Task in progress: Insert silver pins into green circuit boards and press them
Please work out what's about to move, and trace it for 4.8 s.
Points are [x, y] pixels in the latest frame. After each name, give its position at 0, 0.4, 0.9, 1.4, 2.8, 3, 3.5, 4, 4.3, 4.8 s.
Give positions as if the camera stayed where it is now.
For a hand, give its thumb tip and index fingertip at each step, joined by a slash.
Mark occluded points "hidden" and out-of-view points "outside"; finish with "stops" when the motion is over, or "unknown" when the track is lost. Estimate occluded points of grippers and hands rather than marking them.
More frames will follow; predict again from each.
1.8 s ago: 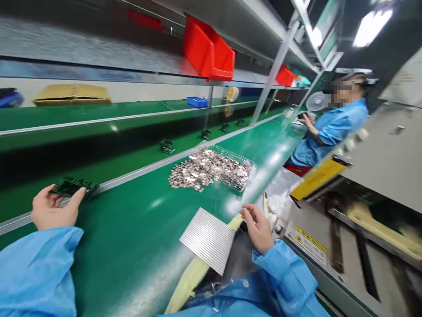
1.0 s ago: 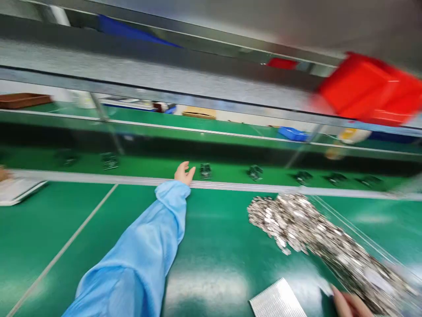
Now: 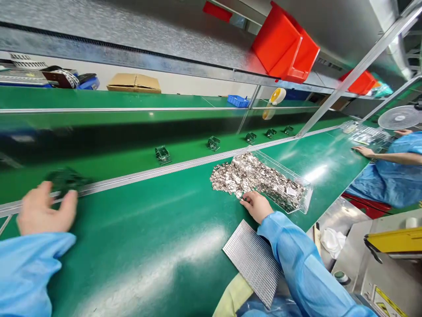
green circuit board: [68, 181] [171, 212] [175, 215] [234, 247] [236, 260] [236, 261] [259, 278] [280, 250] [275, 252] [251, 222]
ribbed silver sheet: [253, 261] [253, 261] [253, 261] [253, 261] [253, 261] [253, 261] [253, 261] [249, 268] [249, 274] [248, 266]
left hand: [78, 193]/[58, 182] [172, 236]/[164, 210] [177, 229]/[169, 195] [244, 263]/[228, 232] [241, 262]/[232, 244] [243, 263]/[232, 246] [272, 287]/[254, 261] [290, 262]/[272, 237] [282, 265]/[268, 240] [257, 231]/[243, 216]
right hand: [242, 201]/[243, 200] [247, 204]/[249, 206] [252, 206]/[253, 209] [253, 256]/[253, 255] [240, 259]/[246, 254] [239, 263]/[247, 260] [263, 281]/[273, 284] [281, 279]/[271, 287] [281, 282]/[272, 298] [278, 272]/[271, 278]

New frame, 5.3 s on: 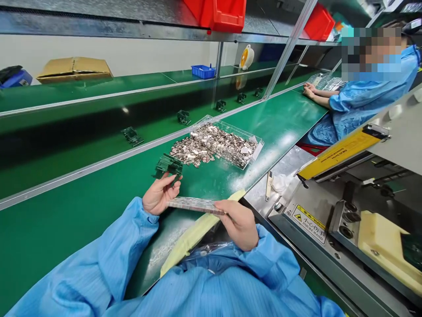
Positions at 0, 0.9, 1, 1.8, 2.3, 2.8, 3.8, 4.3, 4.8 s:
green circuit board: [169, 167] [207, 200] [207, 201] [202, 197] [209, 203] [213, 201] outside outside outside
green circuit board: [413, 251] [413, 251] [413, 251] [413, 251] [413, 251] [413, 251] [413, 251] [379, 217] [260, 229]
ribbed silver sheet: [196, 205] [202, 225] [201, 225] [203, 224] [203, 224] [203, 224] hidden hidden hidden
left hand: [174, 177]/[172, 173] [212, 207]/[206, 193] [212, 207]/[206, 192] [207, 202]/[201, 189] [209, 205]/[206, 192] [206, 205]/[206, 191] [349, 243]/[348, 224] outside/[415, 206] [272, 249]/[280, 225]
right hand: [221, 212]/[213, 208] [218, 240]/[214, 247] [219, 240]/[214, 248] [232, 237]/[228, 241] [220, 205]/[217, 205] [210, 202]/[209, 205] outside outside outside

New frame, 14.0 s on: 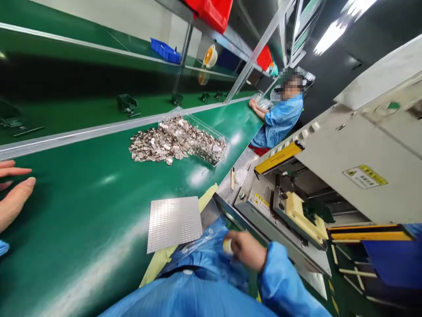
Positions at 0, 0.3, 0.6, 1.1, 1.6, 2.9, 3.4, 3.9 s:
roll of yellow stickers on white tape: hidden [220, 224] [202, 232] [201, 233] [200, 238] [196, 250] [120, 250] outside

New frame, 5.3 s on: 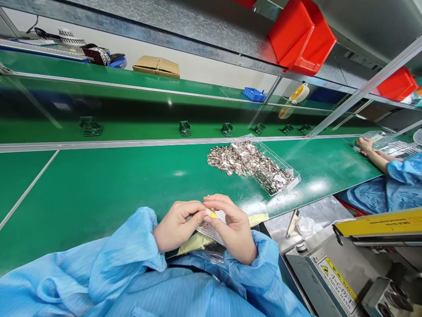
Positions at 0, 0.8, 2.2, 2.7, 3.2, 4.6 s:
roll of yellow stickers on white tape: [211, 214] [209, 224] [211, 242] [215, 247] [215, 243] [222, 240]
left hand: [210, 213]/[210, 223] [210, 221]/[209, 234] [207, 243]/[225, 246] [209, 249]/[229, 254] [217, 240]/[221, 239] [240, 232]/[222, 209]
right hand: [204, 217]/[203, 206] [211, 219]/[209, 216] [213, 227]/[207, 221] [217, 231]/[227, 210] [219, 228]/[249, 209] [235, 222]/[241, 205]

